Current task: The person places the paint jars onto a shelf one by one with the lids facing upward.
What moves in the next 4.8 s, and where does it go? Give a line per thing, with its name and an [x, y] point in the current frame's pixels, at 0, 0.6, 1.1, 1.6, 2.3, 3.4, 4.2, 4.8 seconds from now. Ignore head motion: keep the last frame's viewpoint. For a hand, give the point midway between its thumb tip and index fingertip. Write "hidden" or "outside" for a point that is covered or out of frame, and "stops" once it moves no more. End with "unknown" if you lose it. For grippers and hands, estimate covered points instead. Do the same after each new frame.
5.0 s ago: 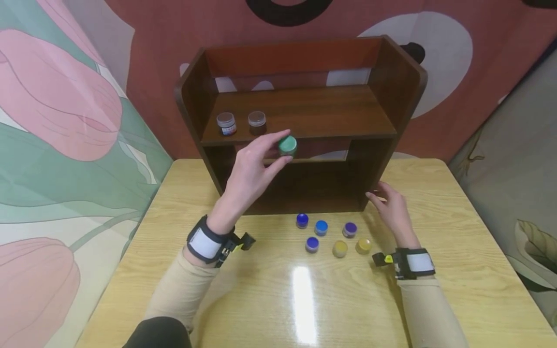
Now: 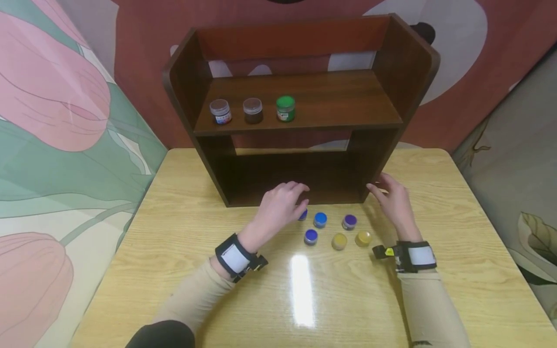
left hand: [310, 195] [306, 211] [306, 215] stops

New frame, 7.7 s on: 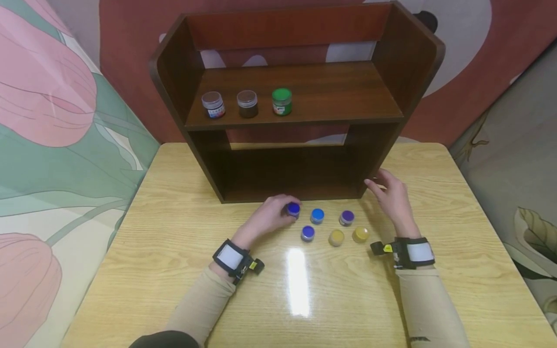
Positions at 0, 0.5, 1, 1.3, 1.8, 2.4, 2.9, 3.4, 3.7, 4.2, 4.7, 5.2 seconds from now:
dark blue paint jar: [293, 210] [295, 204] [296, 200] [295, 200] [296, 200] [297, 200] [300, 198] [303, 190] [305, 182] [308, 171] [311, 160] [317, 143]
left hand: [301, 211] [303, 205] [304, 201] [303, 201] [304, 201] [304, 201] [308, 198] [312, 191] [314, 185] [317, 173] [320, 161] [327, 141]

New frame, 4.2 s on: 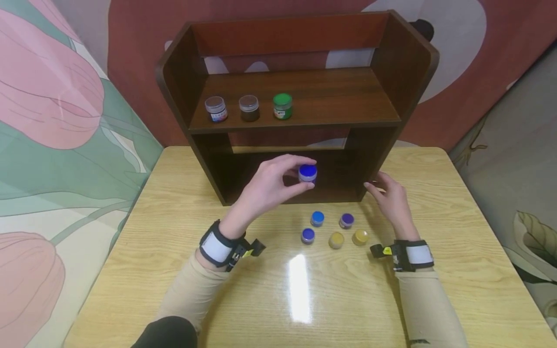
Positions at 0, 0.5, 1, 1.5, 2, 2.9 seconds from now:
dark blue paint jar: [307, 173] [310, 162] [316, 146] [319, 135] [322, 122] [327, 112]
left hand: [316, 176] [320, 164] [326, 144] [328, 134] [331, 121] [336, 109]

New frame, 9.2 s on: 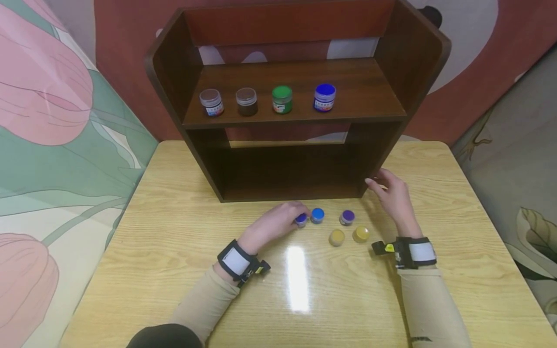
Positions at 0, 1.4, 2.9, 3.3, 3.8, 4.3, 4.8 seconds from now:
dark blue paint jar: [300, 219] [300, 218] [301, 217] [299, 213] [301, 206] [307, 199] [317, 188]
left hand: [310, 219] [307, 220] [306, 217] [306, 212] [307, 205] [312, 198] [322, 187]

